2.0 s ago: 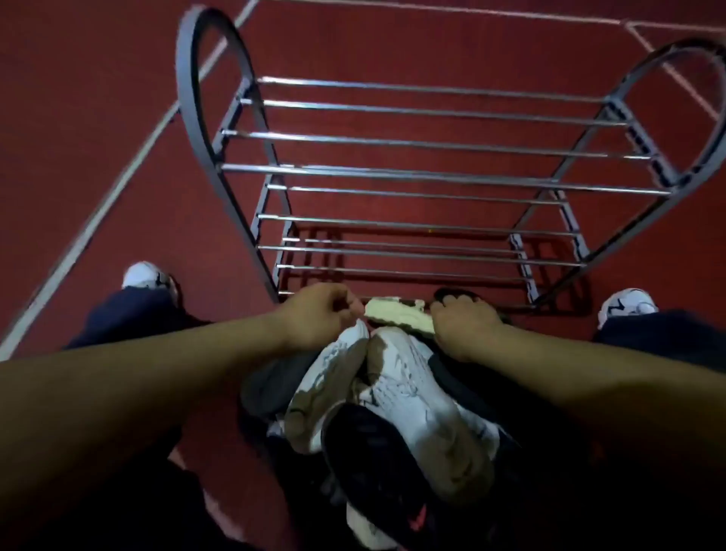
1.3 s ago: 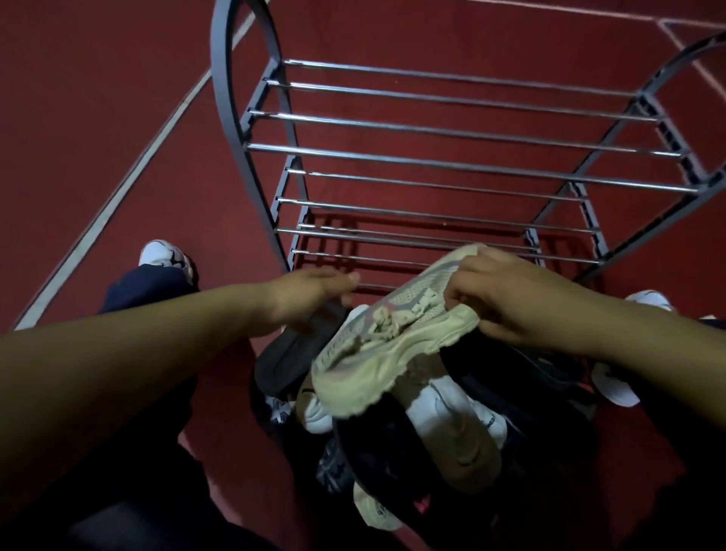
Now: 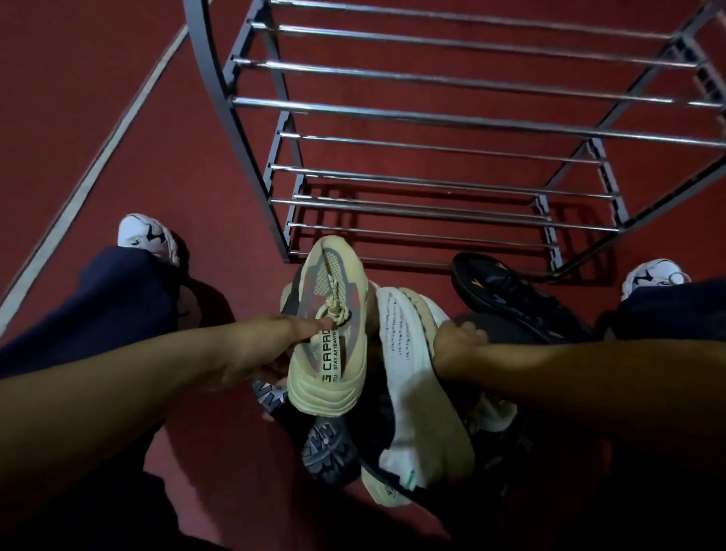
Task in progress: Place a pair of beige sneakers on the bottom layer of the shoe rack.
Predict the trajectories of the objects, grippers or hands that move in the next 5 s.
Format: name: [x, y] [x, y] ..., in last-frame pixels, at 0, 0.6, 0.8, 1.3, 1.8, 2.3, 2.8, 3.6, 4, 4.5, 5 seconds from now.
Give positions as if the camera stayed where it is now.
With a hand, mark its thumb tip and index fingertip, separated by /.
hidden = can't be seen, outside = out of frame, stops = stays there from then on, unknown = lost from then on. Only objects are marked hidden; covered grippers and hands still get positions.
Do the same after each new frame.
beige sneaker with lettered strap: [330, 327] [332, 330] [326, 354] [353, 331] [353, 357] [308, 340] [289, 350] [304, 389] [363, 450] [382, 353] [375, 409]
beige sneaker with lettered strap: [383, 491] [383, 491] [383, 491] [383, 491] [383, 491] [386, 488] [389, 485] [438, 289] [350, 327] [332, 374] [312, 348]
light yellow knit sneaker: [428, 315] [430, 300] [457, 311] [441, 295] [452, 301] [468, 308] stops
white sneaker with green heel stripe: [420, 386] [443, 380] stops
black shoe with red tab: [394, 446] [394, 446] [394, 446] [394, 446] [394, 446] [385, 415] [434, 372] hidden hidden hidden hidden
left hand: [336, 321]/[333, 346] [334, 317]/[332, 356] [327, 335]/[311, 371] [342, 315]/[334, 347] [332, 338]/[327, 367] [291, 318]/[292, 344] [279, 324]/[278, 350] [293, 365]/[293, 380] [347, 375]/[343, 394] [361, 407]/[374, 431] [304, 364]/[317, 372]
right hand: [433, 358]/[448, 330] [395, 370]/[407, 330] [393, 470]/[399, 414] [464, 301]/[466, 286] [480, 335]/[487, 301] [341, 520]/[338, 513] [379, 468]/[363, 446] [510, 225]/[531, 239] [409, 353]/[392, 382] [399, 380]/[389, 404] [368, 413]/[374, 431]

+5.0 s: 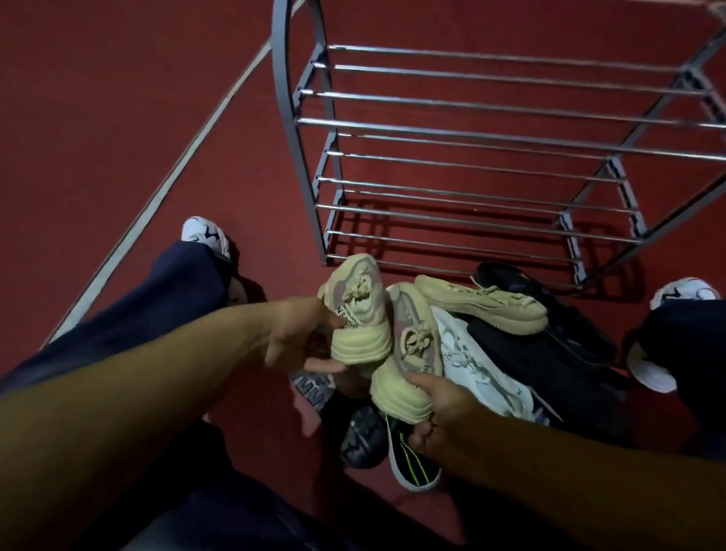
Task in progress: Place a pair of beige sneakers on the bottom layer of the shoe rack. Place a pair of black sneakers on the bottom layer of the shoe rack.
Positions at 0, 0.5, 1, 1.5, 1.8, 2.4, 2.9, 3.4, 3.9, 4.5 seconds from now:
beige sneaker with lettered strap: [408, 352] [431, 247] [395, 236] [397, 236] [389, 228] stops
beige sneaker with lettered strap: [357, 309] [357, 228] [351, 224] [355, 234] [349, 226] stops
black sneaker with orange marks: [334, 315] [334, 315] [334, 315] [334, 315] [334, 315] [320, 369] [404, 340] [433, 333] [468, 319] [461, 308]
light yellow knit sneaker: [483, 304] [483, 304] [483, 304] [483, 304] [483, 304] [483, 304] [483, 304] [483, 304] [502, 310] [469, 318]
white sneaker with black lettering: [375, 344] [375, 344] [375, 344] [375, 344] [375, 344] [357, 415] [354, 422] stops
left hand: [346, 330]/[357, 337] [346, 260]/[357, 249] [359, 242]/[333, 267] [364, 254]/[352, 268] [353, 250]/[327, 266] [360, 344]/[344, 333] [436, 301]/[423, 315] [412, 320]/[411, 348] [454, 320]/[450, 340] [441, 301]/[430, 319]
right hand: [399, 378]/[403, 394] [438, 260]/[439, 271] [397, 261]/[396, 261] [402, 261]/[402, 260] [389, 254]/[397, 261] [373, 349]/[382, 343] [376, 366]/[406, 339] [409, 345]/[411, 336] [543, 282]/[527, 304] [558, 316]/[570, 311]

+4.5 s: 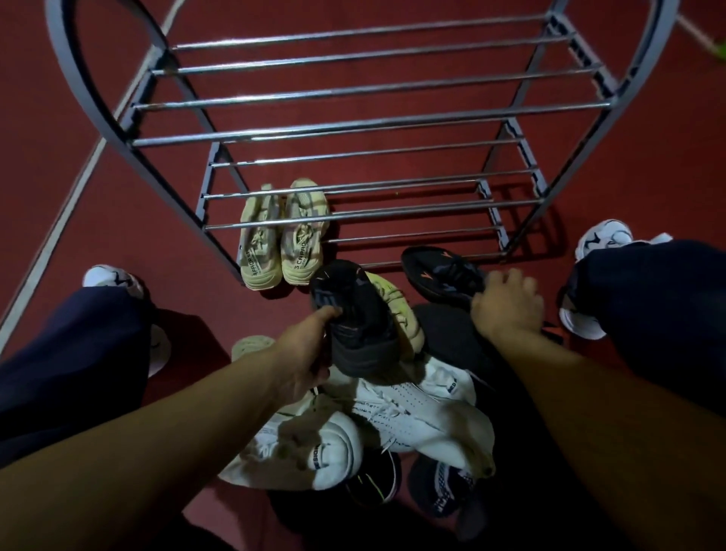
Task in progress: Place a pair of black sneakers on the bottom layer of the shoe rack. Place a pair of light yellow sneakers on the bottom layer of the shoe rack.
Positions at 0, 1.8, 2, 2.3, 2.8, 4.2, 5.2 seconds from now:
black sneaker with orange marks: [355, 319] hidden [355, 229] stops
black sneaker with orange marks: [463, 281] [400, 215] [399, 218] stops
light yellow knit sneaker: [397, 312] [397, 312] [397, 312] [397, 312] [390, 326] [364, 353] [376, 371]
light yellow knit sneaker: [254, 349] [254, 349] [254, 349] [254, 349] [254, 349] [287, 354] [303, 387]
right hand: [478, 292]/[491, 283] [418, 248]/[421, 233] [415, 252]/[417, 237] [405, 251]/[415, 246] [392, 315]/[401, 318] [378, 345]/[375, 340] [397, 378]/[385, 365]

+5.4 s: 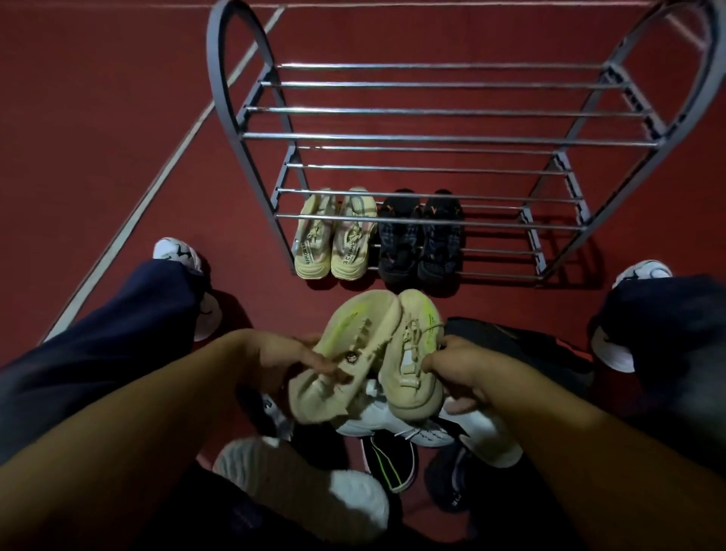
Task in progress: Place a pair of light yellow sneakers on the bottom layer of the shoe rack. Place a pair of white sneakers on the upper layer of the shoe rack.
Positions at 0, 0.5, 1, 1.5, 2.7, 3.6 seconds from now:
light yellow knit sneaker: [412, 354] [409, 347] [506, 286] [530, 242] stops
light yellow knit sneaker: [345, 356] [351, 338] [464, 267] [489, 237] stops
white sneaker with green heel stripe: [476, 429] [476, 429] [476, 429] [476, 429] [476, 429] [438, 393]
white sneaker with green heel stripe: [386, 421] [386, 421] [386, 421] [386, 421] [386, 421] [381, 397]
left hand: [337, 377]/[347, 365] [334, 373]/[346, 361] [456, 312]/[454, 281] [493, 268]/[488, 268] [437, 310]/[432, 311] [375, 394]/[365, 394]
right hand: [423, 365]/[417, 356] [403, 371]/[402, 362] [504, 313]/[508, 308] [530, 275]/[530, 282] [449, 361]/[461, 331] [422, 352]/[427, 352]

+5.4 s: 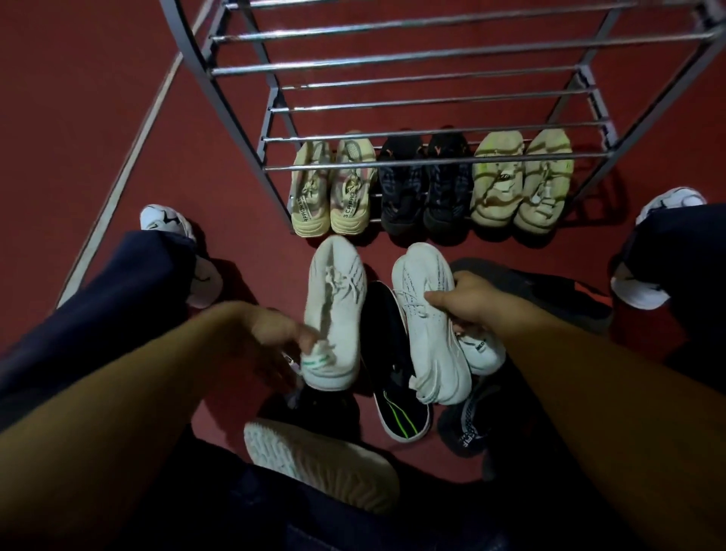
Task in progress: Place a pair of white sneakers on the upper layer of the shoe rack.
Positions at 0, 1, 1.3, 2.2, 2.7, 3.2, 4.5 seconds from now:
white sneaker with green heel stripe: [436, 324] [384, 354] [375, 353] [405, 217] [386, 126] [380, 110] [336, 135]
white sneaker with green heel stripe: [335, 312] [355, 312] [346, 306] [325, 191] [327, 110] [311, 99] [282, 132]
left hand: [314, 357]/[305, 375] [360, 344]/[369, 360] [340, 337]/[349, 352] [318, 215]/[324, 228] [325, 120]/[330, 132] [305, 154]/[312, 148] [291, 161]/[300, 162]
right hand: [426, 294]/[436, 296] [401, 338]/[399, 335] [402, 339]/[394, 345] [429, 239]/[437, 253] [401, 159]/[394, 166] [391, 147]/[380, 146] [377, 164]/[371, 171]

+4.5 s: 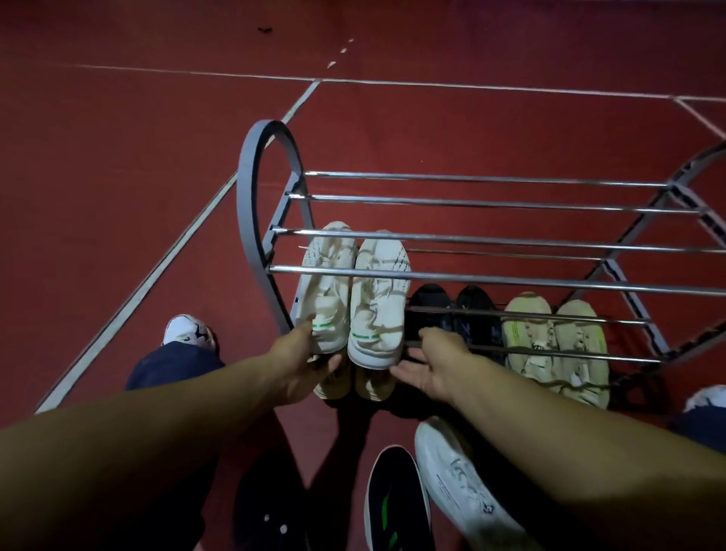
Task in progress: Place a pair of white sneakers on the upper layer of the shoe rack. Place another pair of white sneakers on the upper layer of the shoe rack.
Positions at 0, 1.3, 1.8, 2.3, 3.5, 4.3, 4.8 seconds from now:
white sneaker with black lettering: [465, 486] [465, 486] [465, 486] [465, 486] [462, 487] [419, 519] outside
black shoe with green stripes: [398, 502] [398, 502] outside outside outside stops
black shoe with green stripes: [272, 506] [272, 506] [290, 536] [324, 528] outside stops
left hand: [330, 320]/[338, 319] [303, 350]/[329, 367] outside outside [326, 547]/[313, 522] [298, 487]/[319, 476] [336, 482]/[339, 496]
right hand: [419, 340]/[410, 340] [399, 359]/[398, 372] [397, 548]/[415, 513] outside/[411, 538] [502, 550]/[497, 514] [424, 544]/outside [417, 524]/outside

